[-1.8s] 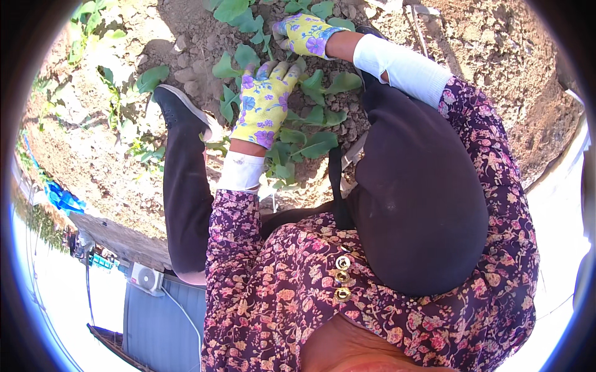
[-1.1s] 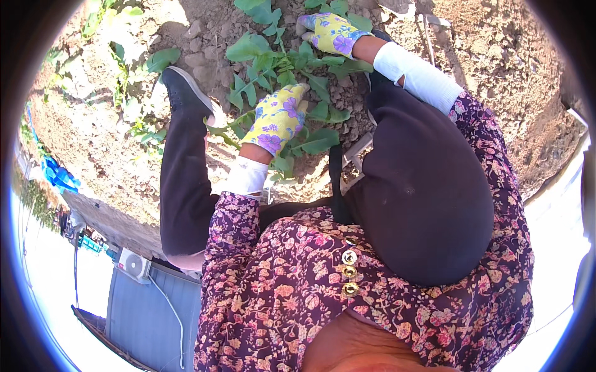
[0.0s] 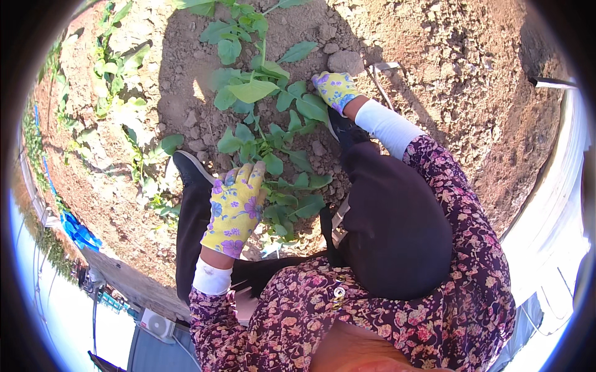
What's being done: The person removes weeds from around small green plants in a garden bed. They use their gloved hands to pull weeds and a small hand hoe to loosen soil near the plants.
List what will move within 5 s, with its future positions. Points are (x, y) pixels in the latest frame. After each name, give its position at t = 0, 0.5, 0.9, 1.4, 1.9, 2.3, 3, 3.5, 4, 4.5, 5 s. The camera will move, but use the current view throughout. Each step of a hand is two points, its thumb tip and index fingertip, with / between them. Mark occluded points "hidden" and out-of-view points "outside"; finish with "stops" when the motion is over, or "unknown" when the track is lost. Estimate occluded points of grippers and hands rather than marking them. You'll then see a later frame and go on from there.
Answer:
small rough soil clod: hidden hidden hidden hidden hidden outside (248, 58) (218, 73) hidden hidden hidden
left hand: (263, 192)/(262, 163) (246, 200)/(242, 175) (208, 170)/(201, 149) (246, 26)/(244, 17) (361, 96)/(358, 81) (343, 104)/(343, 89) (250, 61)/(244, 51) (223, 72)/(221, 67) (252, 40)/(253, 43) (255, 32)/(251, 38) (256, 42)/(251, 41)
right hand: (324, 87)/(320, 83) (300, 45)/(309, 34) (278, 19)/(282, 10) outside outside (348, 3)/outside (270, 72)/(269, 50) (245, 35)/(250, 29) (249, 7)/(252, 9) (262, 6)/(260, 9) (299, 4)/(299, 0)

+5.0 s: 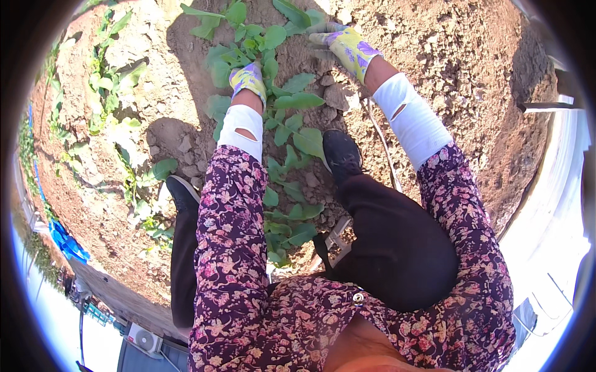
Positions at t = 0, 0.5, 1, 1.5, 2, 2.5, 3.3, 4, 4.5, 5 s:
large rounded soil clod: (341, 97) (341, 97) (337, 96) (334, 96) (319, 71) (224, 109) (263, 95) (270, 66) hidden hidden
left hand: (258, 70)/(253, 69) (226, 103)/(219, 96) (268, 61)/(263, 61) (254, 54)/(253, 58) (221, 72)/(214, 68) (206, 111)/(214, 96) (248, 93)/(247, 86) (256, 68)/(238, 71) (254, 84)/(235, 81) (229, 125)/(228, 115)
right hand: (308, 37)/(306, 31) (355, 78)/(353, 69) (325, 79)/(323, 69) (341, 103)/(335, 89) (332, 66)/(321, 59) (300, 82)/(276, 64) (279, 54)/(268, 40) (275, 40)/(270, 34) (300, 62)/(300, 51) (328, 83)/(325, 79)

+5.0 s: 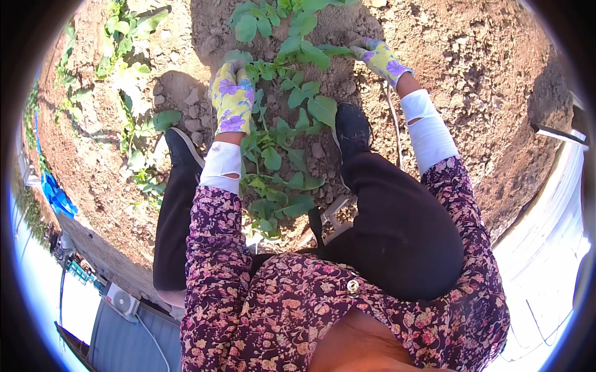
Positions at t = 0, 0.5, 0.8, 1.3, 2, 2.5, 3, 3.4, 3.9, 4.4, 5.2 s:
small metal hand hoe: (396, 126) (396, 126) (396, 126) (396, 126) (417, 127) (498, 118) (521, 138) (461, 202) (491, 172) (546, 157) (454, 240)
left hand: (244, 71)/(245, 62) (276, 109)/(278, 89) (271, 103)/(264, 76) (278, 92)/(276, 70) (211, 158)/(198, 128) (214, 158)/(200, 125) (206, 168)/(191, 132) (196, 167)/(177, 133) (198, 204)/(173, 162) (239, 169)/(219, 134) (218, 170)/(200, 130)
right hand: (351, 50)/(348, 47) (365, 71)/(364, 65) (356, 97)/(347, 81) (370, 83)/(364, 68) (421, 163)/(428, 158) (483, 156)/(477, 150) (494, 157)/(492, 150) (437, 232)/(437, 226) (466, 202)/(467, 193) (524, 169)/(524, 165) (431, 264)/(431, 258)

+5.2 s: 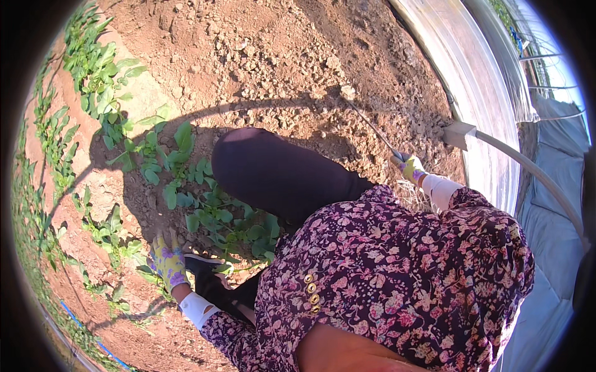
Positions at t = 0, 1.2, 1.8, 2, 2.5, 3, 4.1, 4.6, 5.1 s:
small metal hand hoe: (372, 126) (364, 80) (172, 26) (179, 32) (225, 67) (181, 61) (236, 74) (201, 19) (263, 41)
left hand: (174, 240)/(158, 232) (179, 239)/(165, 229) (180, 259)/(167, 250) (183, 254)/(170, 246) (184, 261)/(171, 254) (183, 267)/(169, 259) (181, 257)/(168, 248) (179, 249)/(167, 241) (179, 252)/(166, 244)
right hand: (390, 159)/(392, 157) (382, 115)/(384, 118) (185, 42)/(199, 38) (194, 41)/(205, 39) (252, 84)/(258, 79) (203, 74)/(210, 70) (264, 96)/(268, 94) (214, 29)/(226, 37) (281, 60)/(286, 72)

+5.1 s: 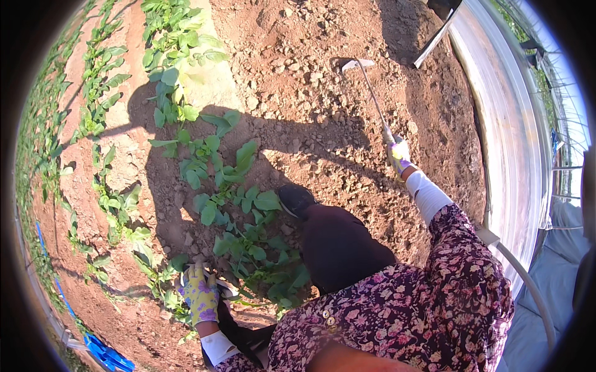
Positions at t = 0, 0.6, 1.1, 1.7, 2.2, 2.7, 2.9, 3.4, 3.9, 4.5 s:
small metal hand hoe: (374, 99) (383, 29) (402, 99) (271, 51) (259, 96) (325, 178) (321, 162) (260, 80) (294, 154) (277, 129)
left hand: (212, 278)/(199, 263) (225, 258)/(213, 243) (219, 273)/(205, 260) (213, 277)/(200, 261) (212, 288)/(198, 273) stops
right hand: (385, 129)/(382, 140) (384, 48)/(384, 57) (409, 132)/(405, 135) (282, 70)/(289, 78) (272, 117)/(275, 126) (342, 205)/(346, 204) (338, 195)/(341, 198) (267, 100)/(273, 107) (312, 182)/(316, 180) (300, 158)/(306, 158)

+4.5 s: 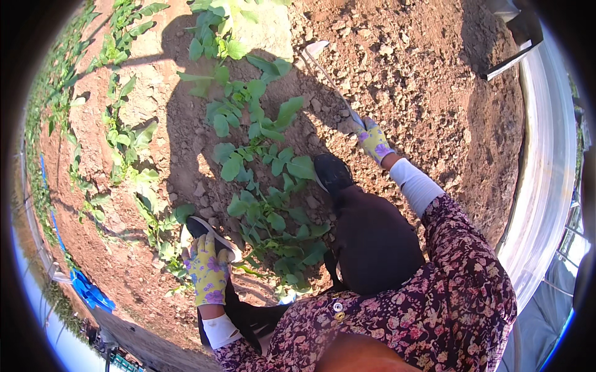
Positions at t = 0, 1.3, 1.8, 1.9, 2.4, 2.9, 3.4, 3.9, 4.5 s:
small metal hand hoe: (332, 85) (254, 162) (145, 310) (150, 286) (182, 253) (163, 202) (153, 210) (152, 210) (169, 177)
left hand: (222, 253)/(209, 233) (248, 303)/(214, 282) (222, 334)/(185, 307) (220, 315)/(201, 287) (204, 274)/(196, 270) (176, 229)/(175, 226) (167, 234)/(165, 235) (166, 233)/(166, 233) (181, 209)/(178, 205)
right hand: (353, 124)/(356, 126) (283, 230)/(282, 209) (217, 331)/(207, 310) (237, 351)/(216, 344) outside (266, 371)/(250, 366) (260, 356)/(244, 350) (262, 354)/(247, 350) (277, 359)/(257, 350)

